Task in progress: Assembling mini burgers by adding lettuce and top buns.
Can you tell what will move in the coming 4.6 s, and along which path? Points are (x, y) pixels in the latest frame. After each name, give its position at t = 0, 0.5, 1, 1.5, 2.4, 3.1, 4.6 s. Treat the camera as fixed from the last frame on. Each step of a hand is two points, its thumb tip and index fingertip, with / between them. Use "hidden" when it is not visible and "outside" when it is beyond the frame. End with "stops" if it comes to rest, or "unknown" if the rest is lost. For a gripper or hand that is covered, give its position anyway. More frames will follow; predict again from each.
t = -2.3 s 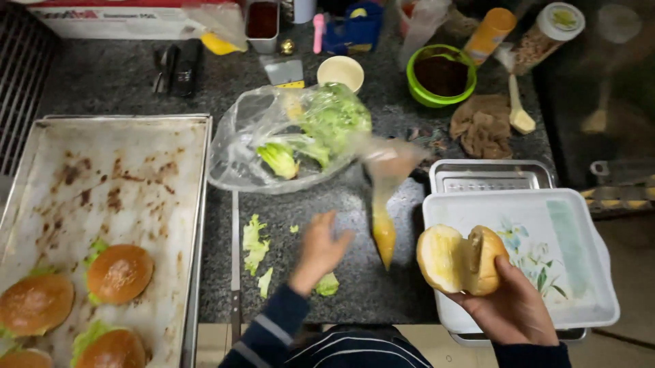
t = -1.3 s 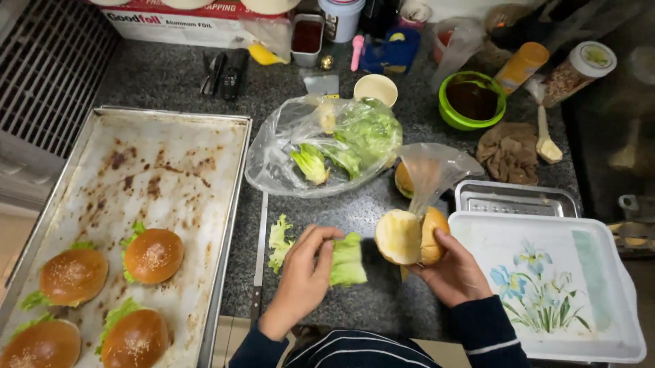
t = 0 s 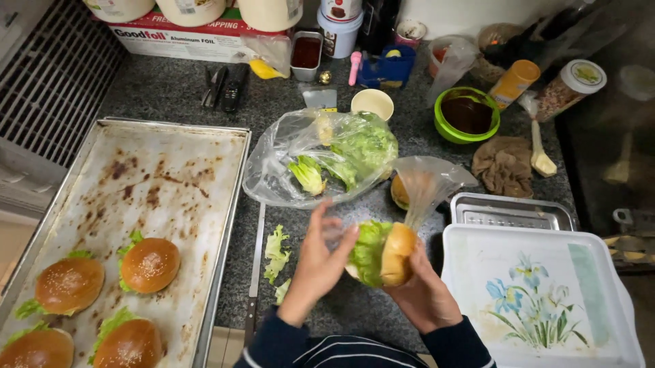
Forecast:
mini sesame burger bun: (389, 255) (375, 257) (368, 260) (371, 219) (362, 220) stops
trimmed lettuce leaf: (368, 250) (349, 246) (343, 246) (353, 212) (350, 223) stops
small lettuce heart: (307, 175) (307, 175) (307, 175) (307, 175) (305, 177) (331, 207) (313, 164)
round pale lettuce leaf: hidden hidden hidden hidden hidden (319, 193) (260, 236)
left hand: (356, 227)/(331, 196) (353, 248)/(336, 222) (366, 249)/(341, 226) (377, 211)/(354, 202) (310, 185)/(295, 168) (311, 191)/(309, 188) (251, 235)/(264, 229)
right hand: (407, 254)/(396, 227) (385, 257)/(395, 228) (391, 258)/(396, 238) (414, 224)/(410, 216) (342, 191)/(339, 181) (345, 193)/(318, 198) (306, 177)/(329, 163)

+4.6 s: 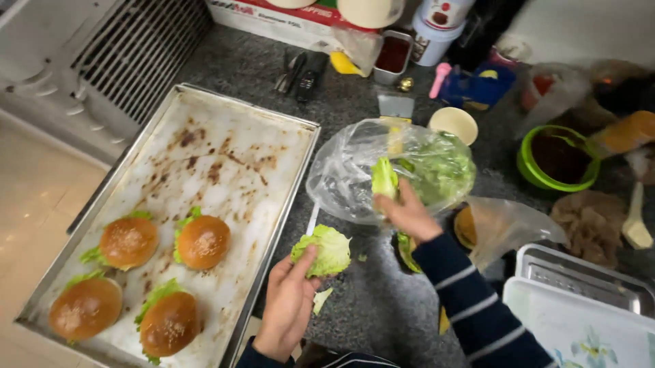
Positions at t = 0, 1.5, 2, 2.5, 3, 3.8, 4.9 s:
small lettuce heart: (385, 181) (361, 182) stops
round pale lettuce leaf: (323, 250) (365, 325) (354, 334) (355, 322) (349, 316) (350, 318) (354, 319)
long knife with wooden handle: (300, 263) (300, 263) (300, 263) (293, 302) (334, 358) (317, 330) (301, 246)
left hand: (316, 248)/(327, 243) (357, 327)/(355, 332) (321, 330)/(305, 322) outside/(282, 355) outside outside (298, 308)/(288, 285)
right hand: (376, 195)/(399, 182) (376, 311)/(371, 307) (359, 329)/(356, 321) (355, 332)/(355, 323) (353, 324)/(351, 319) (351, 321)/(352, 315) (466, 233)/(489, 197)

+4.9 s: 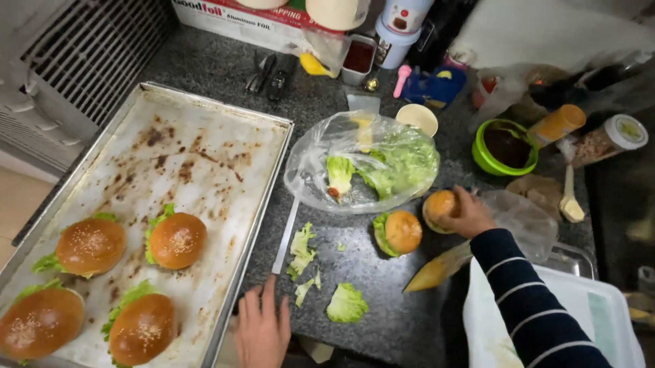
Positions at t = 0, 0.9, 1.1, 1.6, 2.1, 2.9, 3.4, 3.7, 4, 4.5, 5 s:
mini sesame burger bun: (442, 211) (450, 259) (441, 264) (422, 272) (411, 282) (421, 282) (353, 321) (280, 341) (229, 352) (269, 240) (329, 248)
long green lettuce leaf: hidden (435, 270) (426, 266) (396, 270) (390, 304) outside outside outside outside outside hidden
long knife with wooden handle: (285, 240) (281, 260) stops
left hand: (287, 298)/(275, 277) (429, 259)/(426, 230) (412, 262)/(411, 233) (407, 302)/(397, 268) (392, 265)/(393, 255) outside outside outside outside outside outside
right hand: (437, 218)/(455, 185) (458, 261)/(447, 225) (457, 266)/(436, 227) (451, 279)/(415, 236) (445, 282)/(407, 255) (472, 286)/(404, 244) (413, 313)/(336, 262) (341, 319)/(265, 287) (294, 321)/(224, 291) (243, 209)/(233, 203) (267, 176)/(262, 171)

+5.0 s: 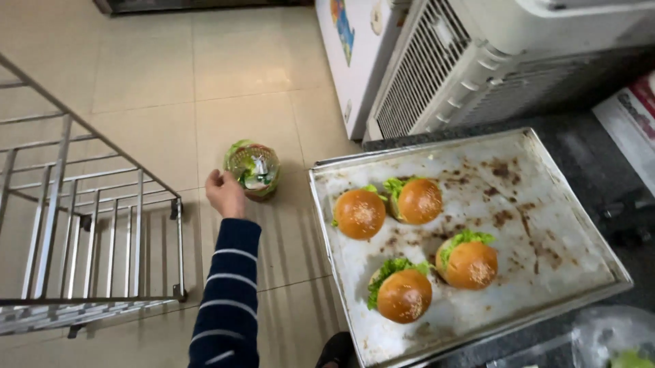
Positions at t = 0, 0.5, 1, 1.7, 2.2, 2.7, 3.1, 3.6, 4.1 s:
left hand: (225, 171)/(215, 170) (504, 360)/(505, 360) outside outside outside outside outside outside outside
right hand: (613, 318)/(592, 300) outside outside outside outside outside outside outside outside

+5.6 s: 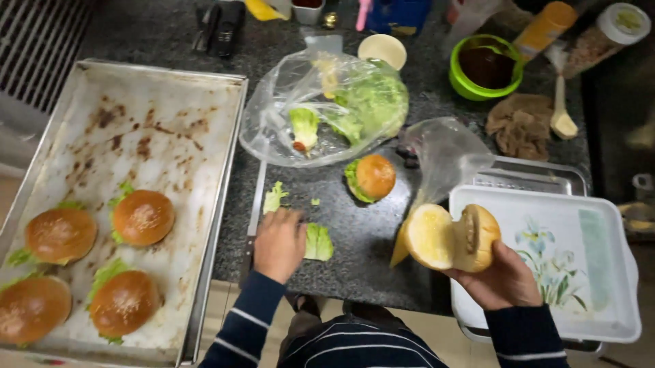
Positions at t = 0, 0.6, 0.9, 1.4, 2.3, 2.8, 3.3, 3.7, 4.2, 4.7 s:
mini sesame burger bun: (374, 177) (374, 177) (374, 177) (374, 177) (374, 177) (374, 177) (373, 175) (375, 176) (474, 273) (502, 299)
mini sesame burger bun: (452, 237) (408, 224) (399, 218) (382, 230) (370, 242) (436, 230) (548, 244) (606, 291) (571, 301) (552, 301)
trimmed lettuce leaf: (353, 179) (353, 179) (353, 179) (353, 179) (353, 179) (353, 179) (353, 171) (356, 168) (470, 246) (498, 273)
round pale lettuce leaf: (317, 242) (323, 256) (317, 229) (361, 223) (344, 239) (409, 221) (529, 220) (597, 262) (562, 271) (541, 272)
left hand: (304, 225)/(301, 213) (312, 252)/(315, 243) (320, 232)/(311, 196) (366, 223)/(348, 181) (332, 230)/(317, 195) (323, 211)/(325, 200) (377, 170)/(340, 182) (387, 171)/(346, 173) (491, 288)/(458, 237) (527, 316)/(495, 267)
right hand: (496, 243)/(467, 214) (442, 221)/(421, 197) (432, 218)/(412, 195) (403, 237)/(384, 197) (388, 245)/(384, 204) (459, 232)/(439, 200) (570, 251)/(556, 228) (625, 296)/(609, 275) (571, 299)/(579, 281) (553, 303)/(562, 278)

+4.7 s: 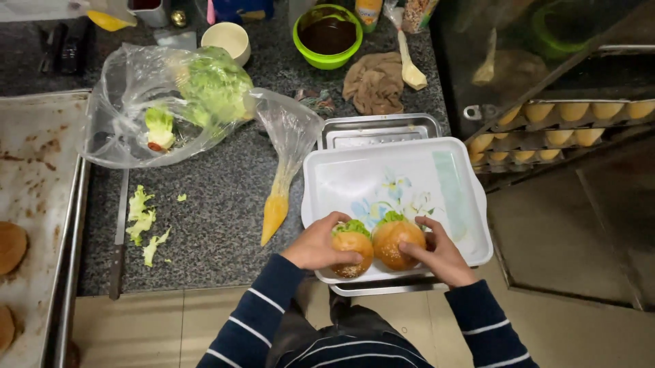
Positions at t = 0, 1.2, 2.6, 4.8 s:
piping bag of yellow sauce: (285, 172) (286, 171) (46, 256) (370, 19)
left hand: (365, 262)/(350, 223) (289, 207)/(267, 185) (29, 237)/(76, 264) unknown
right hand: (398, 244)/(420, 220) (419, 206)/(431, 183) (200, 252)/(202, 258) (370, 12)/(360, 25)

